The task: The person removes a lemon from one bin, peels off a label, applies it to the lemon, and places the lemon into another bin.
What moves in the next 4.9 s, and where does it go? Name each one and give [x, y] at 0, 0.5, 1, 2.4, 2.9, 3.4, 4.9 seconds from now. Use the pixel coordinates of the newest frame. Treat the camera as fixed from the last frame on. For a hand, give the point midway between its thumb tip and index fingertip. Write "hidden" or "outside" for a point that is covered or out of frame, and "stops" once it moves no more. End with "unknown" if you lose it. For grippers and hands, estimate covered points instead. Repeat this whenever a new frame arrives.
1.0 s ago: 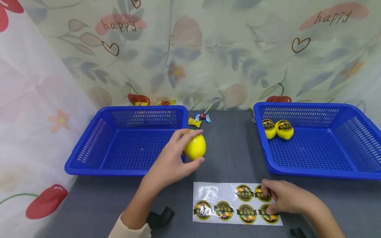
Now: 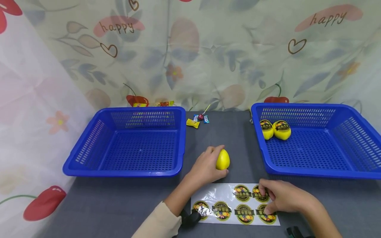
round black and yellow sticker: [242, 193] [242, 193] [242, 193] [243, 193] [243, 193] [244, 193] [223, 153]
left hand: [225, 156] [226, 156] [231, 159] [241, 189] [240, 189] [240, 189] [223, 148]
right hand: [261, 201] [261, 202] [261, 202] [246, 192] [247, 195] unknown

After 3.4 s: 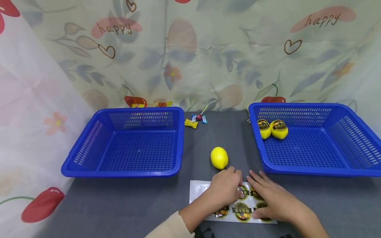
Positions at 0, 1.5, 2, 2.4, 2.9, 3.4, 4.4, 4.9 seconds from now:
round black and yellow sticker: [242, 192] [221, 153] [219, 153] [218, 155] [219, 156] [220, 155] [221, 155] [223, 154]
left hand: [239, 188] [221, 148] [218, 145] [217, 146] [217, 146] [217, 148] [217, 153] [218, 154]

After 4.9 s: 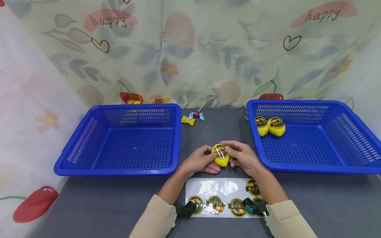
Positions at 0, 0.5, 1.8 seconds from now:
yellow lemon: [221, 155] [220, 155] [269, 121]
round black and yellow sticker: [220, 151] [219, 151] [273, 118]
right hand: [222, 144] [221, 143] [259, 124]

